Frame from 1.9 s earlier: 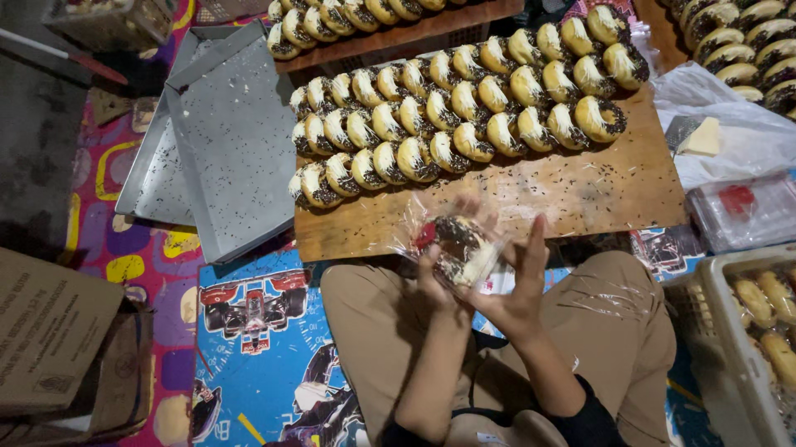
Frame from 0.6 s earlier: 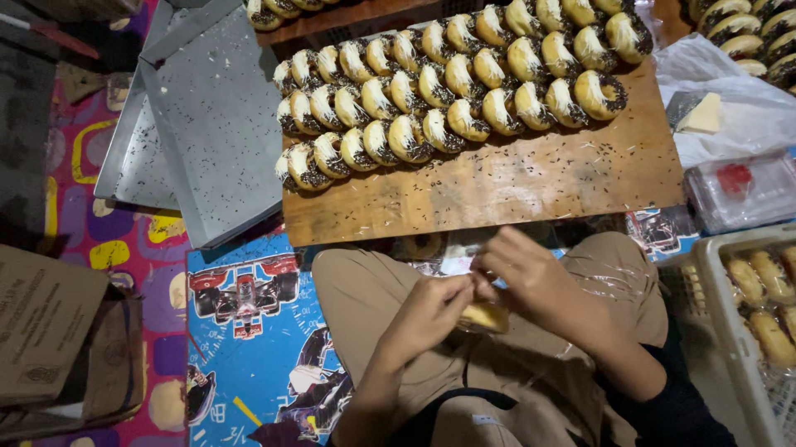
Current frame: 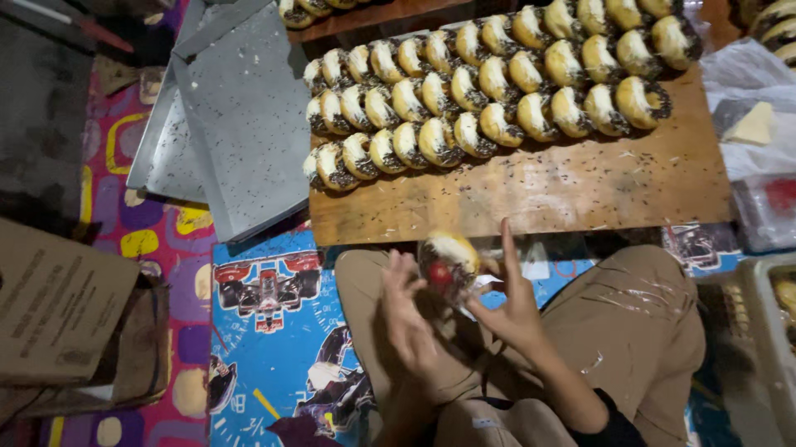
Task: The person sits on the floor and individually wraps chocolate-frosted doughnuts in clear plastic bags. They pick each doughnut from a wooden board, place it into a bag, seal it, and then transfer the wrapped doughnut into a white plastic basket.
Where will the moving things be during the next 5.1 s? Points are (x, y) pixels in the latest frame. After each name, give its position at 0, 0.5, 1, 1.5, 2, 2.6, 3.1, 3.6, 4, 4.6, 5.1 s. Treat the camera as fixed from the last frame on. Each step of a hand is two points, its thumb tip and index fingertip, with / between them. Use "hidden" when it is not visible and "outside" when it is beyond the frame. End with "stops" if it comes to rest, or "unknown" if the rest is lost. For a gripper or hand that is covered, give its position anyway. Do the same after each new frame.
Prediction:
chocolate and cheese doughnut in clear bag: (448, 262) (440, 311) (464, 324) (428, 308) (433, 323) (428, 319) (405, 298) (450, 246) (449, 243) hidden hidden
chocolate and cheese doughnut: (643, 102) (643, 102) (643, 102) (643, 102) (643, 102) (643, 102) (643, 102) (643, 102) (643, 102) (643, 102) (678, 149)
clear plastic bag with red logo: hidden hidden hidden hidden hidden hidden hidden hidden (505, 253) (494, 227) (417, 227)
left hand: (418, 302)/(406, 256) (407, 310)/(409, 286) (412, 288)/(421, 280) (398, 269)/(408, 272) (398, 279)/(409, 283) (391, 270)/(401, 278) (384, 307)/(380, 315) (430, 243)/(427, 228) (520, 259)/(508, 253) (462, 191)/(459, 184) (397, 211)/(404, 196)
right hand: (461, 293)/(501, 222) (450, 323)/(454, 285) (474, 347)/(458, 320) (473, 282)/(464, 273) (463, 274)/(467, 285) (450, 276)/(448, 286) (439, 308)/(442, 309) (507, 238)/(511, 208) (532, 289)/(531, 284) (527, 241)/(511, 218) (673, 171)/(763, 95)

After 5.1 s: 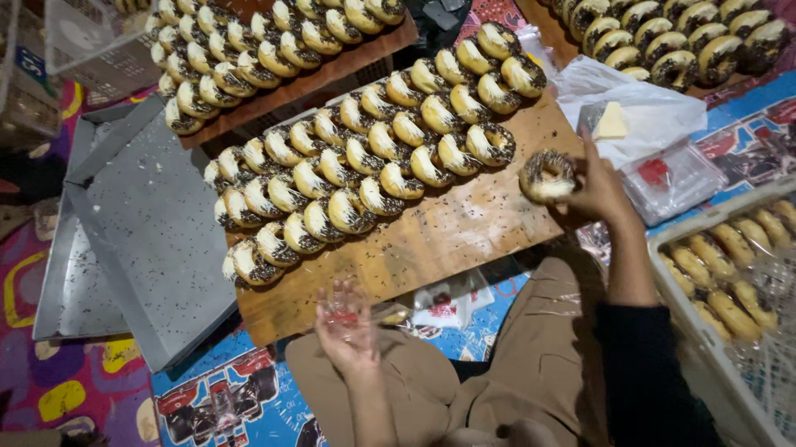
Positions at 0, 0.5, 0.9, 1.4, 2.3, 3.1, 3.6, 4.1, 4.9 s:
chocolate and cheese doughnut: (547, 178) (495, 244) (423, 321) (397, 305) (451, 379) (397, 362) (348, 354) (389, 328) (388, 316)
clear plastic bag with red logo: (345, 315) (371, 300) (379, 310) (390, 312) (445, 379) (393, 368) (349, 357) (387, 330) (388, 316)
left hand: (319, 307)/(324, 288) (332, 299)/(356, 269) (349, 328)/(345, 284) (376, 344)/(365, 279) (425, 368)/(431, 365) (342, 388)/(310, 364) (318, 387)/(320, 385) (369, 340)/(363, 343) (473, 304)/(464, 295)
right hand: (549, 197)/(588, 123) (491, 274)/(547, 213) (424, 358)/(475, 285) (392, 357)/(450, 273) (439, 399)/(410, 368) (390, 373)/(386, 327) (389, 348)/(387, 354) (442, 296)/(444, 285) (495, 336)/(484, 324)

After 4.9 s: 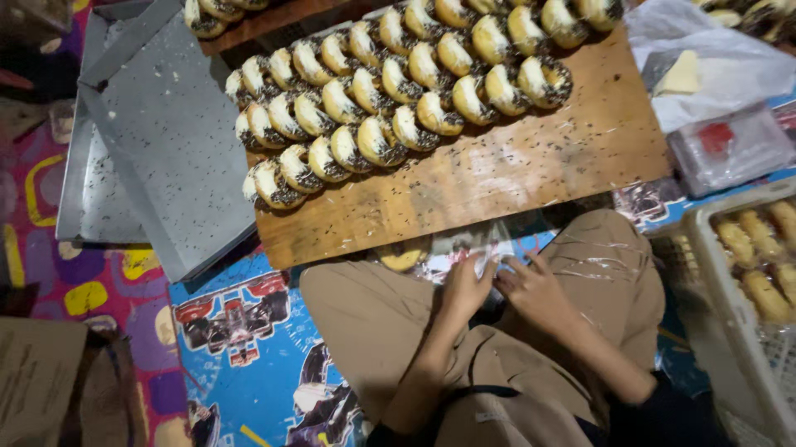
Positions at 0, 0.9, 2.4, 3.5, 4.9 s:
chocolate and cheese doughnut: (545, 82) (547, 78) (426, 287) (465, 368) (357, 325)
clear plastic bag with red logo: (473, 255) (405, 243) (411, 280) (461, 364) (355, 323)
left hand: (494, 260)/(484, 250) (377, 231)/(380, 217) (362, 281)/(368, 216) (441, 331)/(443, 330) (308, 304)/(306, 310)
right hand: (511, 295)/(501, 282) (523, 82)/(591, 60) (431, 322)/(501, 245) (462, 353)/(430, 333) (378, 276)/(376, 278)

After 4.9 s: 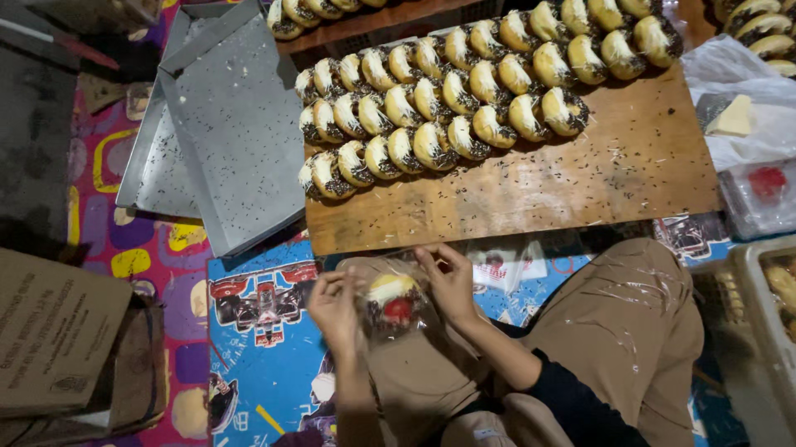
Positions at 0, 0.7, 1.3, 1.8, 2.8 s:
chocolate and cheese doughnut in clear bag: hidden hidden (446, 267) (592, 366) outside
chocolate and cheese doughnut: hidden (432, 258) (452, 259) (615, 346) outside
chocolate and cheese doughnut: (394, 302) (445, 255) (440, 273) (587, 380) outside
clear plastic bag with red logo: hidden (432, 258) (452, 259) (615, 346) outside
clear plastic bag with red logo: (393, 299) (445, 255) (440, 273) (587, 380) outside
doughnut in clear bag: hidden hidden (459, 253) (603, 326) outside
left hand: (351, 275)/(349, 281) (428, 254)/(411, 241) (458, 239)/(455, 236) (574, 406)/(578, 303) (527, 271)/(523, 250)
right hand: (421, 257)/(418, 260) (441, 251)/(461, 246) (452, 252)/(452, 248) (578, 395)/(629, 323) outside

